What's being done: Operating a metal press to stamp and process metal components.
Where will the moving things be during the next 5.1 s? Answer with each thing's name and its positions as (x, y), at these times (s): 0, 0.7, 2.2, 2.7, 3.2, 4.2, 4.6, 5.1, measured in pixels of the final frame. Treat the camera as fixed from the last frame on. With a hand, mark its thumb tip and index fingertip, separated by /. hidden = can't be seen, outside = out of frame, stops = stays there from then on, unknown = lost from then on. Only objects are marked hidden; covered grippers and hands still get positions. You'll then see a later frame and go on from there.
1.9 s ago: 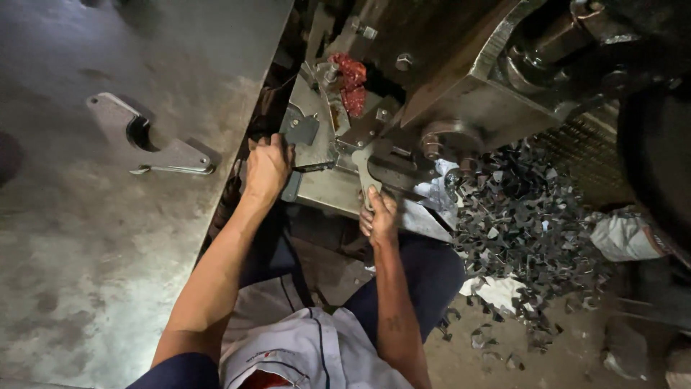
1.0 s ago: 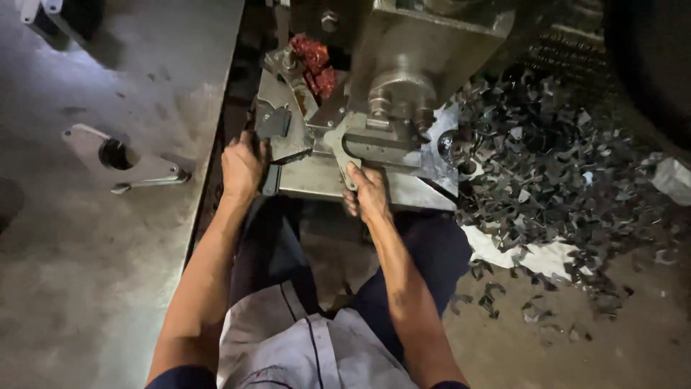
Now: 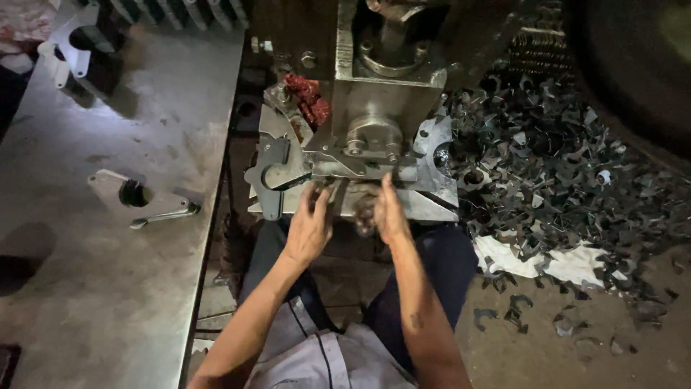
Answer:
grey notched metal plate: (343, 164) (354, 169) (364, 164) (364, 168) (371, 192) (353, 238) (326, 259) (256, 322)
black cylindrical tube: hidden outside outside outside outside outside outside (136, 292)
left hand: (328, 218)/(330, 187) (344, 179)/(343, 175) (353, 204)/(355, 196) (354, 205)/(355, 194) (349, 212)/(350, 193) (45, 290)/outside (14, 275)/outside (160, 308)/(81, 282)
right hand: (386, 177)/(355, 189) (377, 187)/(372, 185) (375, 185)/(368, 177) (388, 165)/(394, 160) (383, 182)/(384, 174) (355, 261)/(349, 203) (335, 280)/(323, 232) (254, 343)/(231, 279)

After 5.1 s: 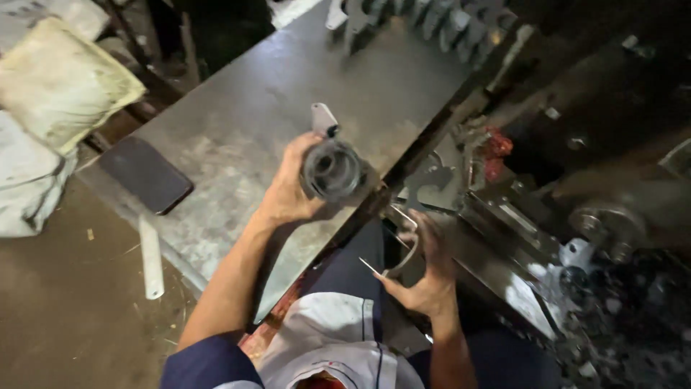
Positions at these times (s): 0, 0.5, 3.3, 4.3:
grey notched metal plate: (405, 257) (413, 241) (672, 342) hidden
black cylindrical tube: (333, 171) (381, 207) hidden (245, 90)
left hand: (330, 194)/(314, 136) (356, 223)/(382, 175) unknown
right hand: (379, 271)/(421, 213) (387, 254)/(435, 204) (597, 332)/(657, 380) (375, 295)/(383, 279)

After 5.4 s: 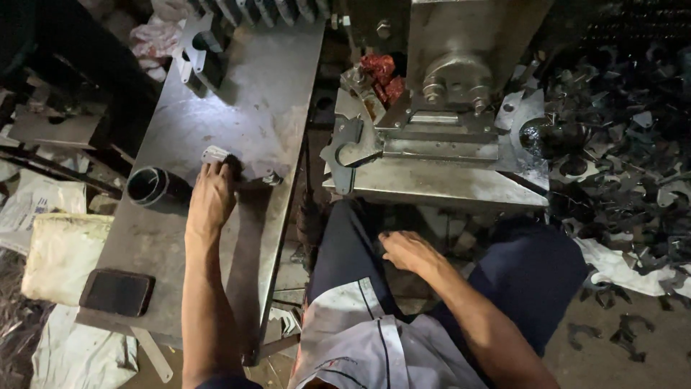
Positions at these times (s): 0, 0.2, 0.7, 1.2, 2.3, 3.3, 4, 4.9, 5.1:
rust-tinged notched metal plate: (229, 170) (232, 173) (390, 188) (396, 128) (396, 105) (395, 98) (411, 106) (418, 108) (406, 110)
left hand: (234, 184)/(237, 168) (231, 175)/(231, 162) (371, 199)/(385, 180) (376, 176)/(392, 156) (402, 189)/(416, 171) (382, 143)/(382, 124) (394, 133)/(396, 123) (405, 190)/(411, 175) (401, 197)/(411, 181)
right hand: (385, 257)/(386, 241) (379, 254)/(381, 239) (418, 184)/(397, 203) (413, 161)/(411, 161) (414, 120)/(415, 135) (440, 98)/(406, 117) (414, 142)/(408, 141) (421, 135)/(411, 123) (417, 132)/(413, 120)

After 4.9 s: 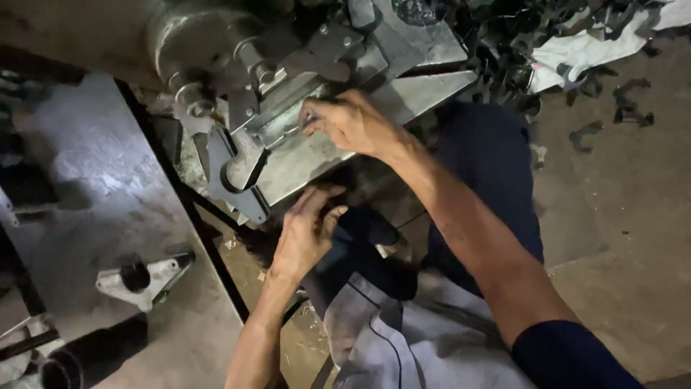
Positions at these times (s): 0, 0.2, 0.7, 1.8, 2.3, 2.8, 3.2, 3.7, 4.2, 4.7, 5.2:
rust-tinged notched metal plate: (294, 106) (282, 116) (276, 93) (310, 169) (313, 199) (293, 230) (298, 230) (299, 222) (317, 188) (567, 24) hidden
black cylindrical tube: (86, 359) (86, 359) (86, 359) (54, 357) (242, 261) (259, 253) (266, 251) (264, 251) (242, 258) (144, 309) outside
left hand: (342, 209)/(338, 189) (342, 225)/(342, 202) (148, 302)/(135, 293) (98, 313)/(50, 368) (268, 267)/(199, 241) (281, 267)/(228, 230) (289, 267)/(240, 224) (291, 269)/(245, 218) (279, 270)/(229, 225) (221, 273)/(130, 284) (79, 339)/outside
right hand: (321, 121)/(299, 117) (315, 121)/(299, 111) (312, 80)/(310, 64) (344, 117)/(277, 141) (316, 244)/(280, 161) (299, 266)/(255, 202) (307, 264)/(257, 206) (306, 265)/(260, 192) (326, 238)/(279, 162) outside (330, 143)/(328, 123)

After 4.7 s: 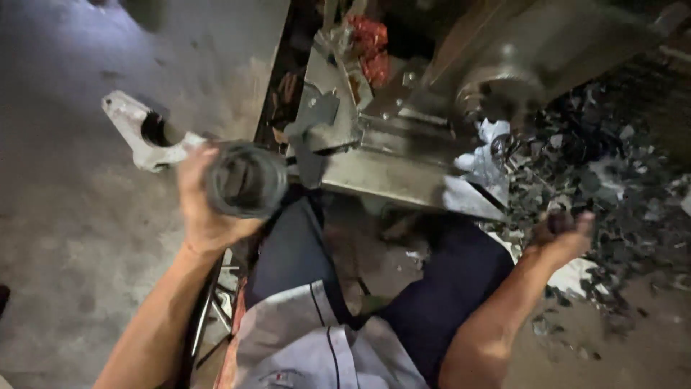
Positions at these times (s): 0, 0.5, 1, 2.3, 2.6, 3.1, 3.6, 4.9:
black cylindrical tube: (244, 180) outside outside outside stops
dark notched metal plate: (299, 131) (299, 131) (299, 131) (316, 127) (317, 123) (319, 123) (313, 124) (378, 124)
left hand: (270, 205)/(222, 155) (55, 162)/outside outside (313, 140)/(282, 112) (306, 126)/(296, 127) (309, 131)/(300, 130) (295, 120)/(285, 114) (363, 184)/(362, 182)
right hand: (597, 214)/(595, 211) (402, 179)/(411, 167) (385, 192)/(390, 179) (363, 208)/(366, 199) (364, 209)/(368, 201) (360, 209)/(364, 201) (361, 202)/(366, 194) (391, 143)/(388, 154)

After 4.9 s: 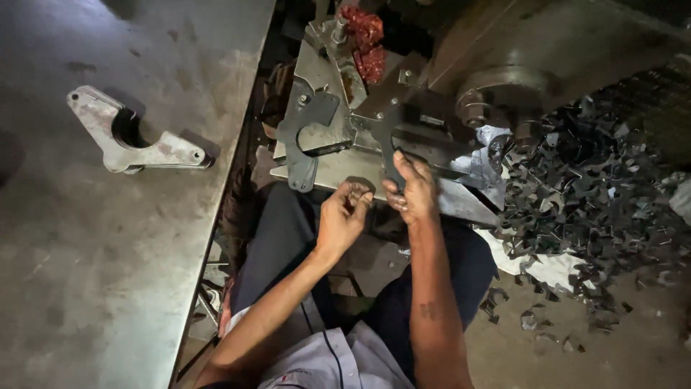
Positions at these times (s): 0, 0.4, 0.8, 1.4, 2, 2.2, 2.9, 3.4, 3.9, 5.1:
dark notched metal plate: (384, 132) (384, 127) (379, 137) (413, 148) (410, 148) (403, 149) (428, 144) (494, 181) hidden hidden
dark notched metal plate: (292, 131) (292, 131) (292, 131) (292, 131) (292, 131) (292, 131) (276, 124) (275, 138) (326, 159) (368, 122)
left hand: (367, 196)/(366, 193) (373, 200)/(372, 197) (369, 197)/(366, 182) (384, 145)/(388, 142) (390, 186)/(395, 179) (377, 187)/(381, 179) (274, 131)/(255, 143) (266, 128)/(250, 124) (321, 165)/(308, 169) (350, 169)/(347, 157)
right hand: (398, 152)/(393, 163) (400, 152)/(398, 162) (412, 154)/(403, 166) (462, 163)/(438, 149) (415, 176)/(418, 167) (415, 178)/(412, 165) (450, 158)/(460, 150) (511, 181)/(494, 176) (361, 189)/(338, 203) (380, 145)/(374, 156)

